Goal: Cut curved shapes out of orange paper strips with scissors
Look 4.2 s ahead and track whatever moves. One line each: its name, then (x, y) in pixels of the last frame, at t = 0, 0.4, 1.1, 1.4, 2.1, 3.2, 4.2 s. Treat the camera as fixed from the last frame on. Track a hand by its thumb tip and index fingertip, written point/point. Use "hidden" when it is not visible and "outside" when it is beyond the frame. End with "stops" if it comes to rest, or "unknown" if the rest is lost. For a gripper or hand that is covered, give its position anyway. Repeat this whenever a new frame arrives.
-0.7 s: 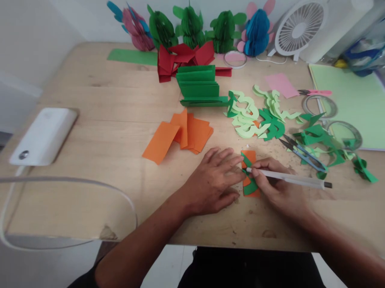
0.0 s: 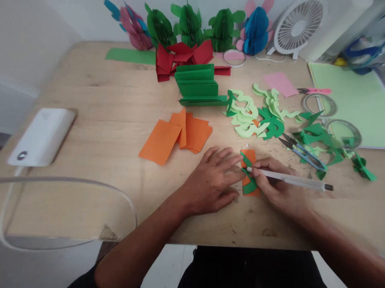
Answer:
white pen: (289, 178) (293, 177) (293, 177) (290, 175) (289, 176) (294, 179) (287, 216)
left hand: (238, 194)/(244, 178) (237, 194)/(245, 177) (237, 194)/(244, 177) (237, 194)/(245, 177) (237, 194)/(245, 177) (237, 195)/(246, 177) (236, 207)/(247, 192)
right hand: (254, 170)/(253, 171) (257, 169)/(256, 169) (256, 168)/(255, 167) (255, 166)/(254, 167) (255, 166)/(253, 167) (257, 169)/(255, 170) (260, 191)/(251, 182)

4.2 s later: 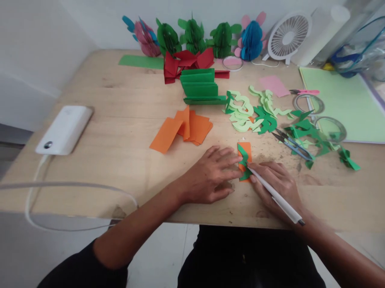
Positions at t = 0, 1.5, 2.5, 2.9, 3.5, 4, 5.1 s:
white pen: (276, 195) (279, 177) (277, 178) (280, 179) (283, 181) (285, 185) (285, 190)
right hand: (253, 176)/(245, 168) (248, 168)/(246, 167) (248, 168)/(245, 168) (250, 169)/(248, 168) (253, 170)/(250, 170) (254, 172)/(251, 173) (255, 174)/(253, 176)

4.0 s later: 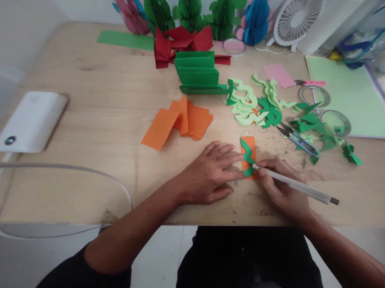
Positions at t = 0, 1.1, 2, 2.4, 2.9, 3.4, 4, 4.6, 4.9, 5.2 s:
white pen: (295, 184) (296, 189) (296, 191) (290, 190) (301, 180) (287, 176) stops
right hand: (260, 169)/(257, 171) (261, 172)/(259, 174) (260, 175)/(257, 176) (255, 175)/(253, 178) (261, 168)/(259, 169) (253, 166)/(250, 165) stops

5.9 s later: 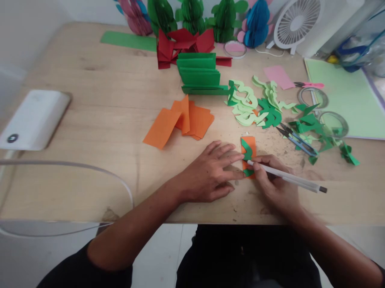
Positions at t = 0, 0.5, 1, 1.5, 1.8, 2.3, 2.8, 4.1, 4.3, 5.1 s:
white pen: (286, 176) (293, 178) (287, 192) (281, 199) (281, 198) (280, 197) (304, 179) (285, 161) (287, 162) (284, 182)
left hand: (233, 187)/(247, 179) (233, 188)/(245, 179) (234, 188)/(246, 180) (237, 172)/(244, 164) (245, 155)/(248, 146) (246, 160)/(245, 146) (244, 157)/(244, 147) stops
right hand: (254, 164)/(251, 165) (259, 166)/(256, 166) (262, 170)/(255, 161) (260, 174)/(251, 164) (260, 175)/(252, 164) (260, 174)/(252, 164) (271, 164)/(261, 156) (256, 154)/(255, 155) (257, 155)/(256, 156) (261, 164)/(251, 155)

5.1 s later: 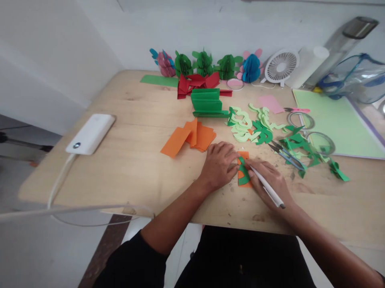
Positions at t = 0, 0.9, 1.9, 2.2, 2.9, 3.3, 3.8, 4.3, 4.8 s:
white pen: (266, 186) (285, 213) (290, 199) (276, 184) (315, 196) (280, 201) stops
orange paper strip with traced outline: (244, 169) (244, 169) (244, 169) (244, 169) (240, 166) (229, 163) (235, 168) (235, 167) (241, 172)
green wavy paper template: (243, 170) (246, 172) (212, 171) stops
blue-handled snip scissors: (287, 155) (287, 155) (287, 155) (287, 155) (287, 155) (287, 155) (284, 152) (302, 171) (280, 180)
left hand: (238, 167)/(240, 158) (237, 160)/(239, 156) (238, 172)/(236, 169) (240, 177)/(238, 173) (242, 168)/(235, 170) (231, 165)/(222, 167) (237, 170)/(231, 170) (239, 170)/(232, 169) (251, 176)/(243, 171)
right hand: (251, 172)/(243, 165) (251, 176)/(243, 167) (254, 166)/(249, 157) (248, 161)/(245, 153) (256, 153)/(254, 145) (269, 157)/(259, 146) (284, 157)/(285, 155) (302, 175)/(294, 177) (263, 178)/(263, 186)

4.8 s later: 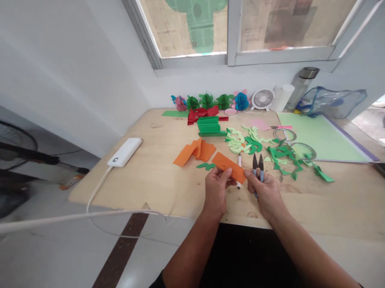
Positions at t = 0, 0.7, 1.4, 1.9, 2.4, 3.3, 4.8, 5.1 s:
orange paper strip with traced outline: (229, 168) (229, 159) (230, 162) (229, 162) (229, 163) (228, 163) (226, 165) (225, 165)
blue-handled snip scissors: (258, 172) (249, 189) (249, 189) (247, 187) (247, 187) (246, 187) (243, 186) (242, 187)
left hand: (235, 169)/(232, 168) (238, 161)/(236, 164) (243, 160)/(242, 173) (242, 161)/(238, 176) (242, 161)/(239, 174) (242, 163)/(238, 176) (240, 167)/(238, 172) (239, 168)/(236, 174)
right hand: (244, 169)/(248, 180) (249, 175)/(240, 185) (251, 176)/(247, 193) (250, 177)/(246, 193) (248, 177)/(246, 194) (247, 178)/(246, 198) (245, 179)/(242, 199) (242, 180)/(239, 194)

